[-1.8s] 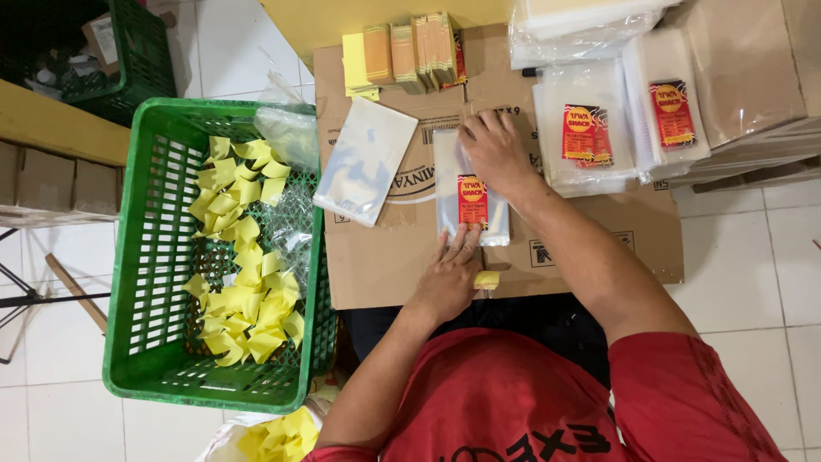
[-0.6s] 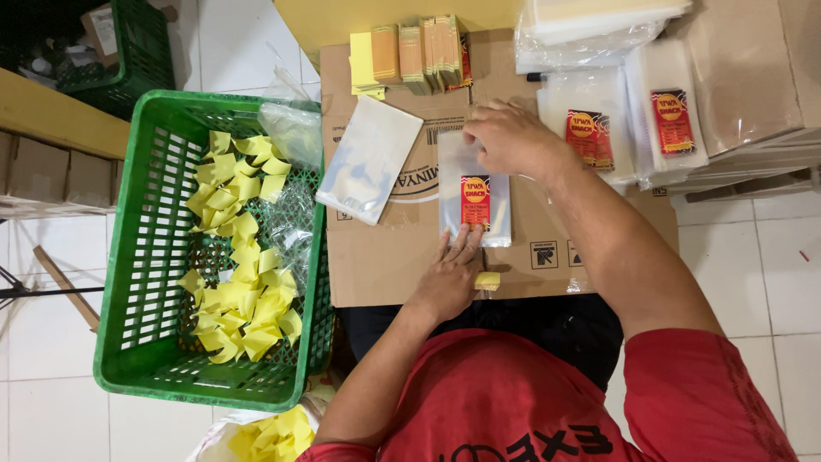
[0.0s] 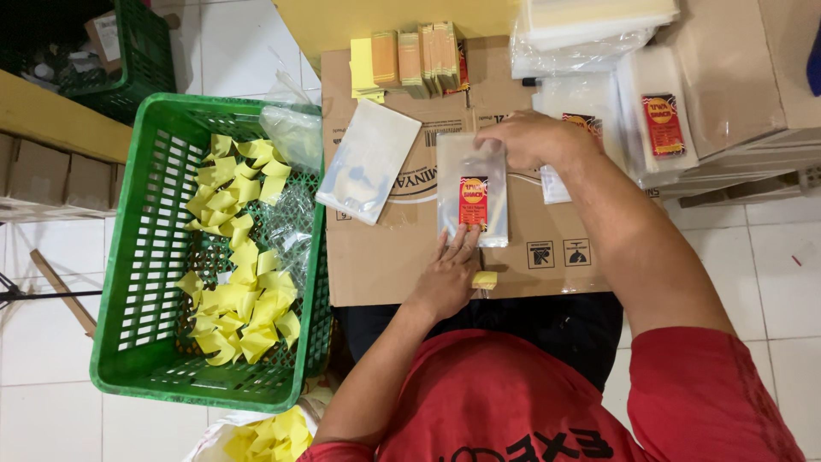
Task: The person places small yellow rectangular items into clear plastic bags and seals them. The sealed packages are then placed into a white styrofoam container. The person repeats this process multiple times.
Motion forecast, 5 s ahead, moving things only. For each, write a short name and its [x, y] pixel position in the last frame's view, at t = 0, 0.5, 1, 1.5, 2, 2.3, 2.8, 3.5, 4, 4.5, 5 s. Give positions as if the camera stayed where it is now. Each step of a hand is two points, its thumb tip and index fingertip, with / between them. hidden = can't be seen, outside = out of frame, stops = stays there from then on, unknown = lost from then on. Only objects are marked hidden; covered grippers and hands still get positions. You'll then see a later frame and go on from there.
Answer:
small stack of red labels with yellow backing: [484, 280] [483, 276] [485, 276] [485, 275] [487, 276] [486, 277] [487, 276] [487, 278] [486, 278] [486, 271] [516, 198]
clear plastic bag with red label: [471, 190] [474, 191] [475, 191] [475, 191] [475, 191] [475, 191] [475, 191] [476, 192] [477, 195] [587, 130] [583, 129]
left hand: [473, 288]/[473, 267] [476, 284]/[474, 268] [478, 286]/[472, 270] [477, 285]/[473, 267] [476, 284]/[474, 268] [477, 284]/[474, 269] [475, 282]/[474, 269] [475, 285]/[474, 269] [478, 286]/[474, 271] [481, 283]/[493, 257] [533, 197]/[526, 174]
right hand: [516, 157]/[480, 148] [526, 158]/[487, 148] [497, 147]/[476, 120] [489, 144]/[478, 130] [486, 150]/[479, 136] [482, 152]/[478, 137] [472, 142]/[477, 137] [471, 149]/[478, 148] [485, 146]/[489, 146] [585, 84]/[576, 70] [575, 191]/[576, 159]

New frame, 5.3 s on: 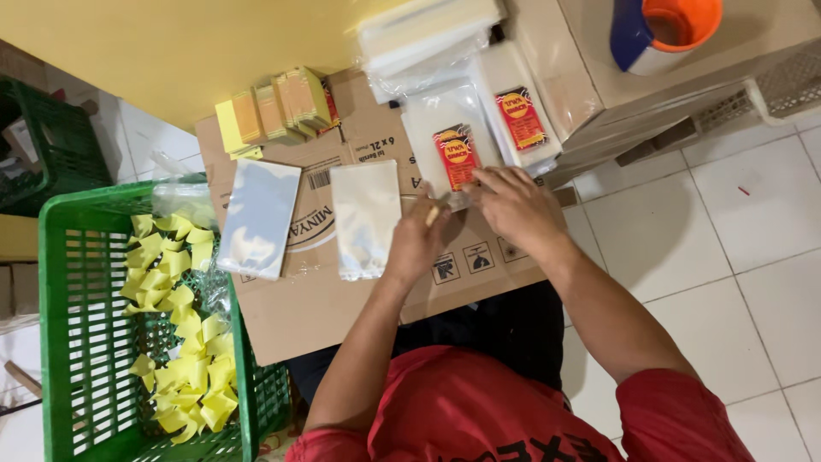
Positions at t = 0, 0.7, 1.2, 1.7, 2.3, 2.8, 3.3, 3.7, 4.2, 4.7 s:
small stack of red labels with yellow backing: [434, 214] [337, 277] [337, 290] [343, 294] [313, 306] [275, 378] [247, 376] [293, 327] [261, 362] [366, 270]
red snack label: hidden hidden hidden hidden hidden [319, 384] [398, 233] [440, 218] [421, 216] [404, 214]
left hand: [449, 214]/[443, 198] [349, 268]/[346, 261] [351, 285]/[352, 273] [353, 287]/[341, 269] [331, 303]/[327, 284] [297, 378]/[296, 364] [250, 373]/[253, 363] [304, 319]/[306, 316] [279, 352]/[286, 346] [373, 274]/[363, 257]
right hand: [484, 204]/[467, 185] [408, 286]/[403, 256] [396, 288]/[395, 255] [347, 348]/[353, 272] [322, 366]/[322, 301] [292, 385]/[290, 377] [402, 265]/[400, 219] [455, 270]/[462, 226] [466, 278]/[477, 232] [414, 256]/[413, 212]

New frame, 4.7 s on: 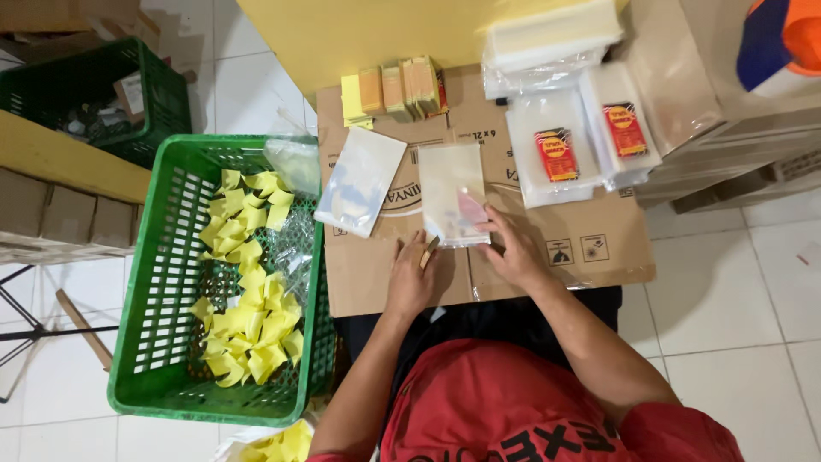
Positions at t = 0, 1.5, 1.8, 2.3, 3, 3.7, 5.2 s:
small stack of red labels with yellow backing: [428, 252] [468, 279] stops
red snack label: [471, 208] [452, 211] stops
left hand: [435, 257]/[428, 239] [467, 287]/[460, 272] stops
right hand: [477, 248]/[489, 204] [446, 175]/[447, 143] [449, 170]/[446, 151] [442, 158]/[447, 154] [450, 155]/[446, 152] [448, 162]/[438, 151] [448, 153]/[447, 149]

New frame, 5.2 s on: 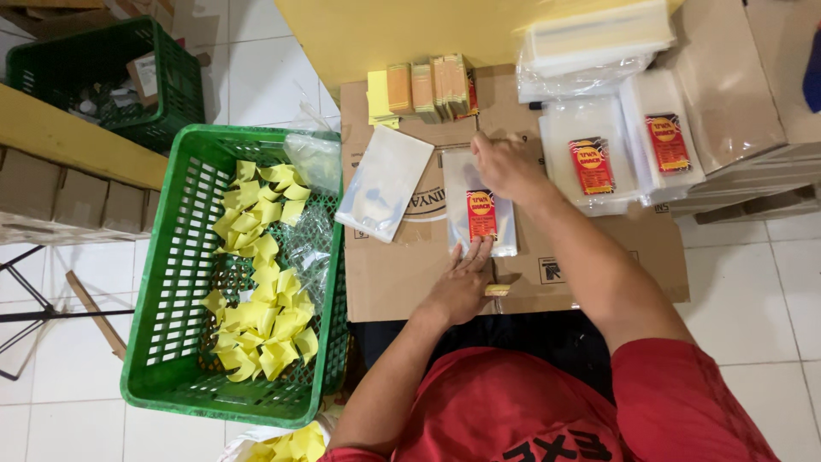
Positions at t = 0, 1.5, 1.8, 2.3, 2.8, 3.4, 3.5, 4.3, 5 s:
small stack of red labels with yellow backing: [498, 290] [425, 276] [448, 240] [470, 258] [473, 251] [398, 282] [382, 299] [403, 297] [496, 289]
clear plastic bag: [480, 203] [570, 157] [586, 154] stops
red snack label: [481, 216] [577, 161] [592, 163] stops
red snack label: hidden hidden hidden hidden hidden [444, 298] [424, 332] [483, 197] [507, 145]
left hand: [493, 299]/[484, 278] [440, 280]/[445, 278] [455, 240]/[451, 226] [479, 258]/[480, 239] [484, 252]/[475, 222] [421, 283]/[423, 274] [394, 304]/[396, 293] [402, 301]/[404, 283] [483, 293]/[488, 277]
right hand: [479, 155]/[478, 151] [576, 205]/[574, 183] [504, 264]/[505, 237] [481, 250]/[479, 233] [472, 309]/[484, 227] [445, 267]/[445, 263] [409, 315]/[410, 306] [493, 189]/[497, 172] [501, 192]/[521, 153]

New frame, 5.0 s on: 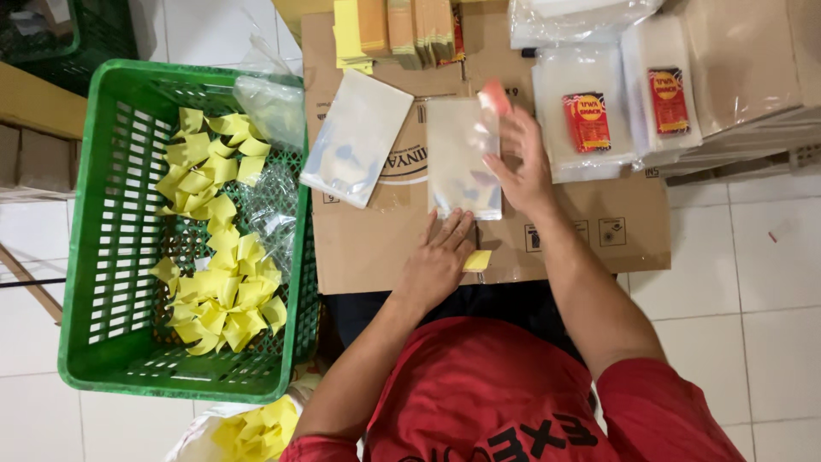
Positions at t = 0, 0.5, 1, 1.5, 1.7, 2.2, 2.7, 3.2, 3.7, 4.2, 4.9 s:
red snack label: [495, 99] [450, 54] [468, 174] [462, 182] stops
left hand: [463, 264]/[468, 247] [466, 266]/[471, 242] [454, 281]/[465, 257] [469, 269]/[474, 249] stops
right hand: [486, 154]/[511, 109] [456, 127]/[459, 74] [476, 161]/[481, 144] [467, 175]/[476, 158] [464, 179]/[476, 158] [452, 134]/[453, 102] [450, 116]/[458, 108] [457, 118]/[452, 108] [452, 120]/[452, 106] [454, 116]/[455, 106] [463, 122]/[453, 107]

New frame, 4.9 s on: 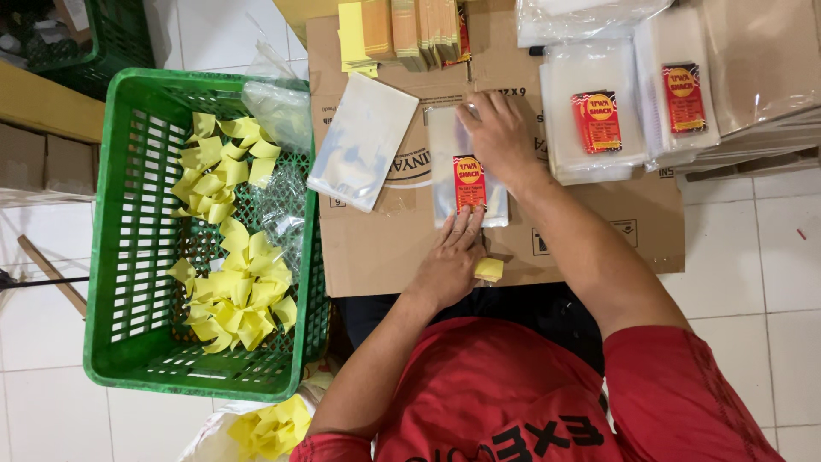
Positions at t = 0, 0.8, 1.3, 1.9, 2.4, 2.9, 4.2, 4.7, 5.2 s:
small stack of red labels with yellow backing: [489, 269] [490, 269] [476, 256] [468, 204] [529, 144] [482, 185] [380, 250] [213, 330] [451, 229]
clear plastic bag: [467, 167] [468, 167] [478, 160] [569, 149] [592, 105] [599, 106] stops
red snack label: [470, 184] [471, 184] [485, 184] [559, 180] [598, 117] [606, 115] stops
red snack label: hidden hidden hidden hidden hidden hidden [423, 295] [440, 143] [495, 169]
left hand: [478, 274]/[478, 256] [476, 271]/[480, 254] [476, 262]/[479, 242] [502, 219]/[491, 210] [561, 157]/[554, 159] [500, 191]/[510, 183] [402, 255]/[405, 244] [229, 315]/[229, 316] [446, 236]/[446, 219]
right hand: [472, 124]/[463, 110] [463, 121]/[466, 112] [492, 91]/[493, 91] [603, 54]/[607, 47] [590, 173]/[590, 153] [570, 182]/[579, 156] [421, 278]/[422, 266] [462, 196]/[482, 142] [502, 222]/[531, 175]

